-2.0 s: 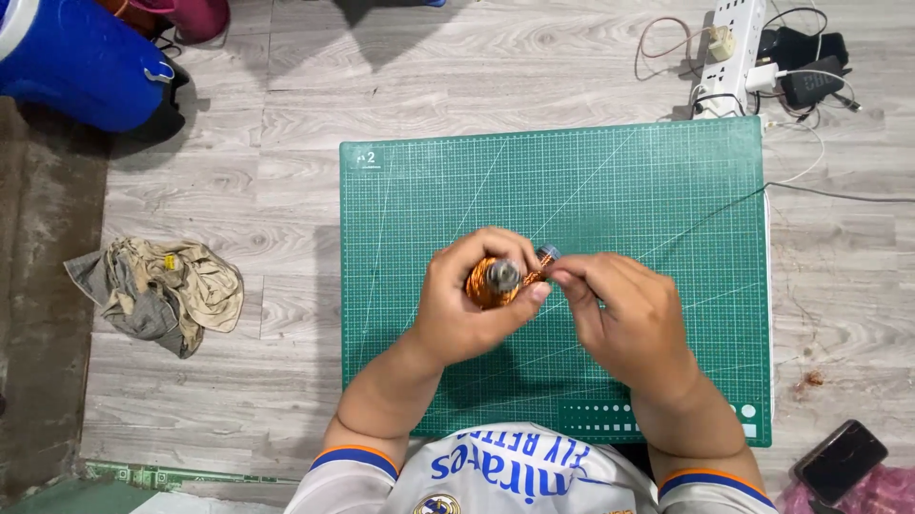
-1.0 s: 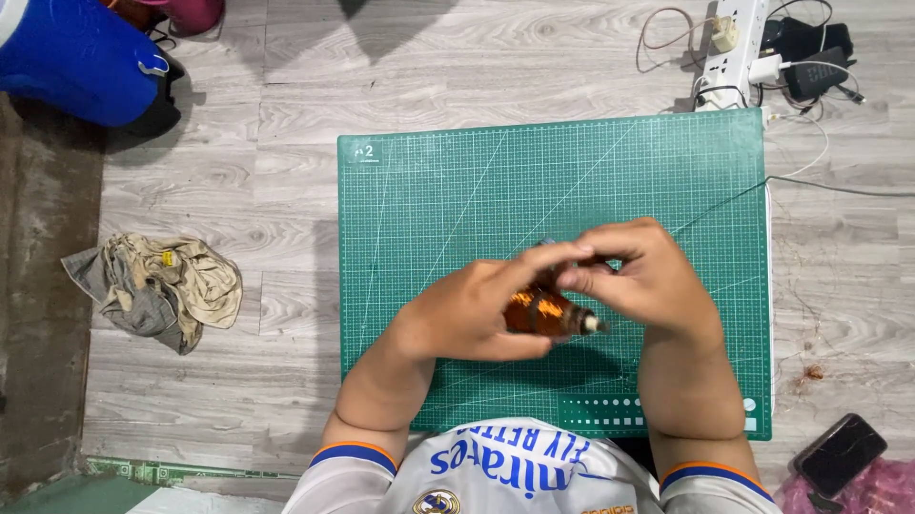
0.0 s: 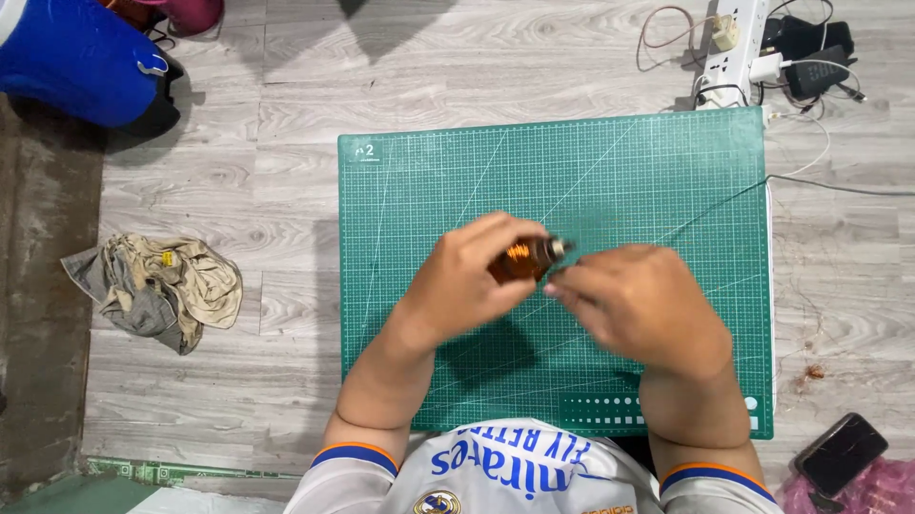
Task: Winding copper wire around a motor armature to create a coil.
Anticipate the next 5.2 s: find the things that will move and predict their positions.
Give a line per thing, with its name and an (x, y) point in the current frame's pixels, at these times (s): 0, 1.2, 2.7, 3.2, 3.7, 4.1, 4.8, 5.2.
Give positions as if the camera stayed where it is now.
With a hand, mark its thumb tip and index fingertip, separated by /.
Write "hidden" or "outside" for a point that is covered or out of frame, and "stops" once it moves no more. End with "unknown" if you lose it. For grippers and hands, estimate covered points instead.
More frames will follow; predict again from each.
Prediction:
copper-wound motor armature: (519, 258) (385, 189) (267, 183) (466, 229) (503, 234) (477, 202) (506, 210) (536, 235)
left hand: (532, 275)/(555, 226) (424, 193)/(411, 174) (308, 180)/(281, 164) (492, 237)/(495, 204) (517, 243)/(517, 208) (487, 210)/(490, 178) (511, 214)/(516, 186) (529, 248)/(547, 217)
right hand: (559, 286)/(569, 294) (681, 249)/(642, 283) (784, 222)/(776, 213) (651, 254)/(650, 200) (527, 253)/(529, 250) (539, 253)/(541, 242) (559, 226)/(550, 225) (545, 249)/(547, 252)

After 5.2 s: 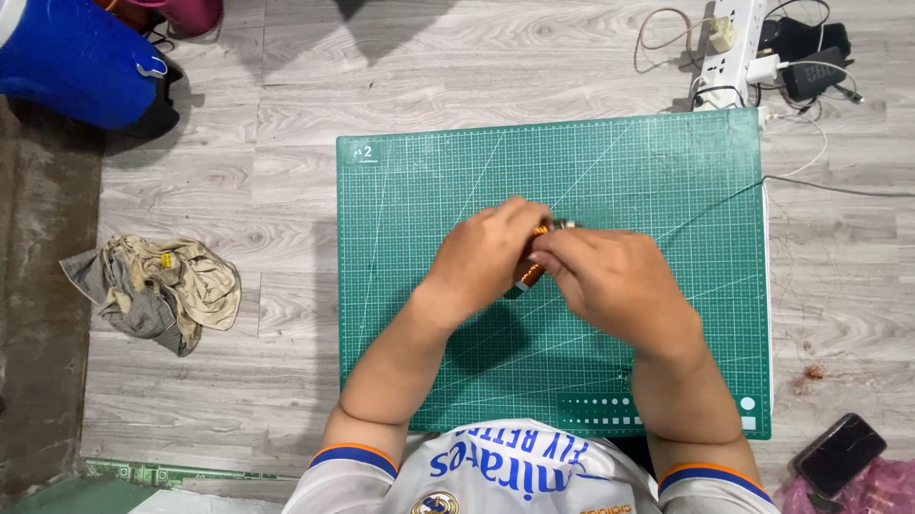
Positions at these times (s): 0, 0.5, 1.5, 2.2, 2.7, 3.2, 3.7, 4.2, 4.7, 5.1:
copper-wound motor armature: (532, 237) (558, 285) (507, 247) (506, 244) (495, 244) (495, 243) (480, 242) (484, 216) (486, 233) (503, 259)
left hand: (525, 250)/(543, 218) (549, 302)/(583, 200) (522, 268)/(544, 233) (524, 259)/(540, 223) (533, 265)/(531, 240) (537, 254)/(537, 231) (510, 257)/(528, 232) (513, 222)/(522, 200) (492, 232)/(522, 223) (511, 272)/(557, 217)
right hand: (540, 250)/(543, 254) (570, 234)/(583, 226) (648, 269)/(651, 285) (579, 223)/(557, 221) (647, 257)/(633, 267) (563, 252)/(541, 203) (546, 229)/(535, 231) (531, 273)/(527, 271) (560, 266)/(552, 265) (550, 267)/(537, 248)

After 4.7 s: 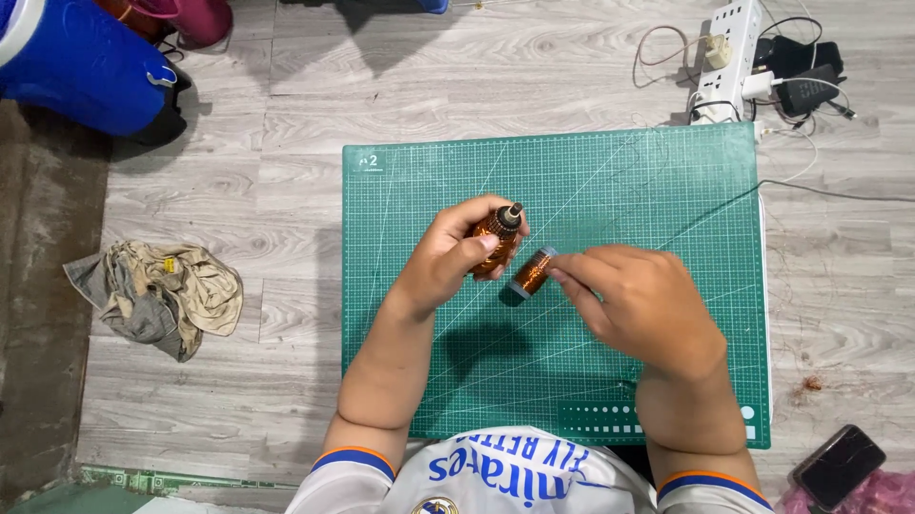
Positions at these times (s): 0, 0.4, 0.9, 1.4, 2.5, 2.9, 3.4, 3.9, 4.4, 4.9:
copper-wound motor armature: (492, 240) (509, 266) (509, 300) (483, 256) (480, 263) (500, 277) (500, 281) (509, 289) (509, 282) (503, 267)
left hand: (497, 239)/(527, 231) (517, 278)/(561, 225) (509, 314)/(570, 297) (489, 257)/(522, 251) (504, 284)/(522, 254) (523, 304)/(546, 223) (526, 306)/(554, 222) (527, 312)/(568, 244) (528, 304)/(543, 264) (507, 277)/(531, 253)
right hand: (563, 273)/(556, 272) (555, 274)/(541, 256) (562, 259)/(567, 251) (556, 310)/(545, 309) (576, 249)/(564, 243) (547, 294)/(556, 240) (531, 293)/(527, 267) (543, 306)/(541, 272) (540, 293)/(536, 269) (566, 256)/(555, 241)

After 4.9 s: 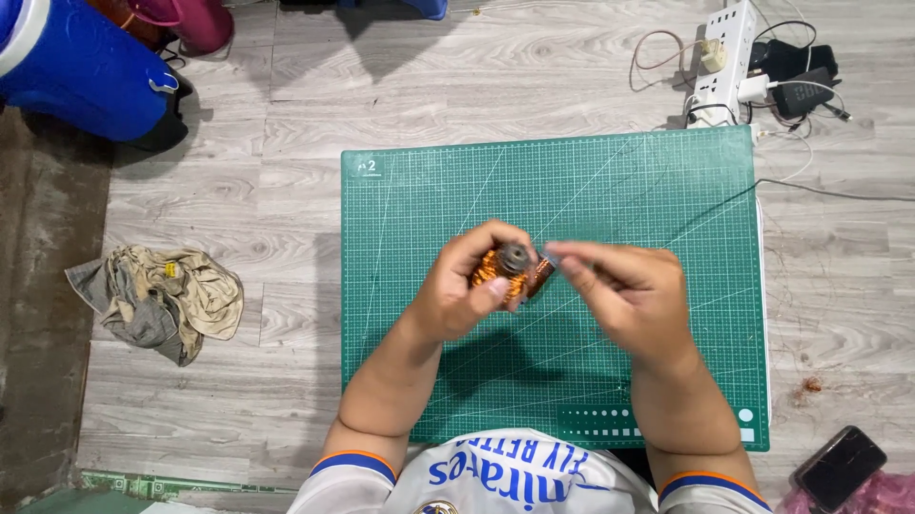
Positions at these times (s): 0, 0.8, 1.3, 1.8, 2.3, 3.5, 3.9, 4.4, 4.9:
copper-wound motor armature: (499, 271) (531, 253) (556, 311) (533, 293) (493, 221) (586, 301) (506, 231) (501, 201) (575, 272)
left hand: (504, 281)/(527, 258) (546, 256)/(562, 243) (569, 330)/(576, 314) (559, 323)/(558, 200) (508, 225)/(527, 216) (611, 315)/(604, 300) (536, 236)/(526, 186) (512, 202)/(515, 193) (588, 293)/(580, 266)
right hand: (562, 261)/(551, 246) (545, 294)/(539, 294) (560, 280)/(563, 279) (555, 258)/(562, 260) (525, 287)/(518, 284) (589, 198)/(589, 204) (553, 239)/(555, 248) (542, 260)/(544, 265) (575, 235)/(572, 241)

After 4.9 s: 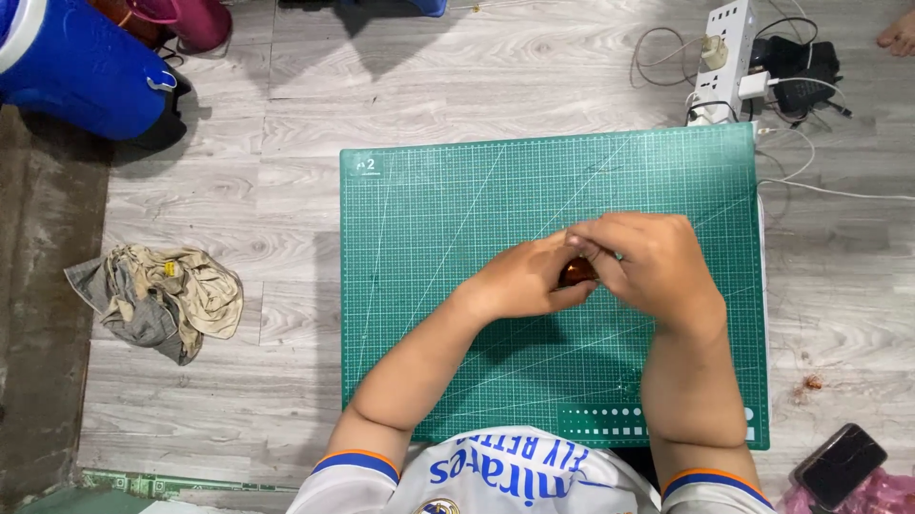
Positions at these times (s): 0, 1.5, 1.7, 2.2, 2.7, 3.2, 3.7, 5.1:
copper-wound motor armature: (575, 270) (548, 265) (543, 262) (510, 229) (543, 260) (562, 284) (563, 264) (523, 254)
left hand: (589, 291)/(580, 264) (555, 287)/(571, 192) (554, 285)/(572, 189) (537, 281)/(532, 219) (546, 278)/(547, 257) (574, 300)/(555, 287) (586, 283)/(572, 222) (548, 274)/(555, 226)
right hand: (575, 233)/(572, 239) (561, 232)/(554, 236) (559, 229)/(553, 234) (541, 253)/(537, 263) (558, 252)/(554, 258) (559, 234)/(558, 239) (576, 197)/(571, 201) (707, 253)/(689, 252)

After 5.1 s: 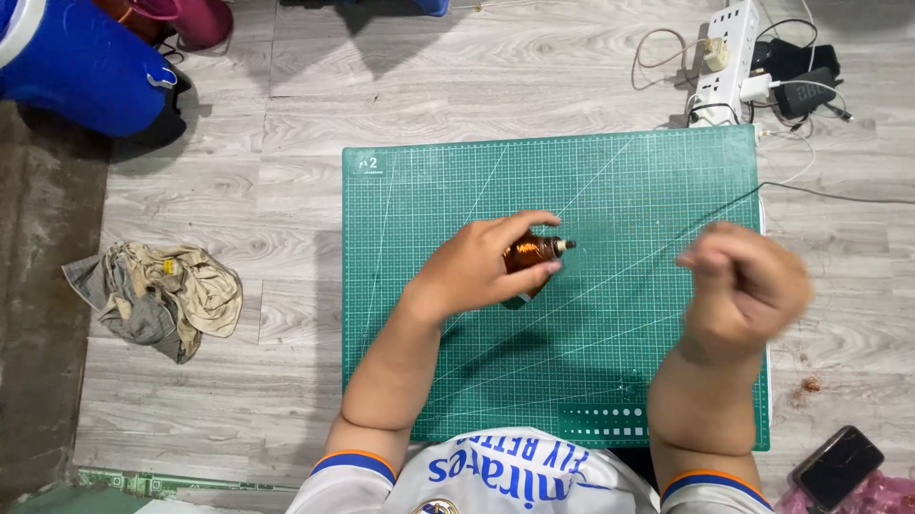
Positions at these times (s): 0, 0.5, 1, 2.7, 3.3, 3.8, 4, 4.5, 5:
copper-wound motor armature: (526, 253) (477, 246) (486, 250) (437, 231) (482, 260) (458, 263) (461, 265) (487, 260) (492, 260)
left hand: (551, 272)/(558, 224) (506, 263)/(505, 231) (506, 263)/(503, 227) (459, 243)/(447, 207) (503, 275)/(493, 241) (491, 286)/(477, 245) (496, 285)/(481, 249) (505, 280)/(499, 243) (512, 276)/(498, 245)

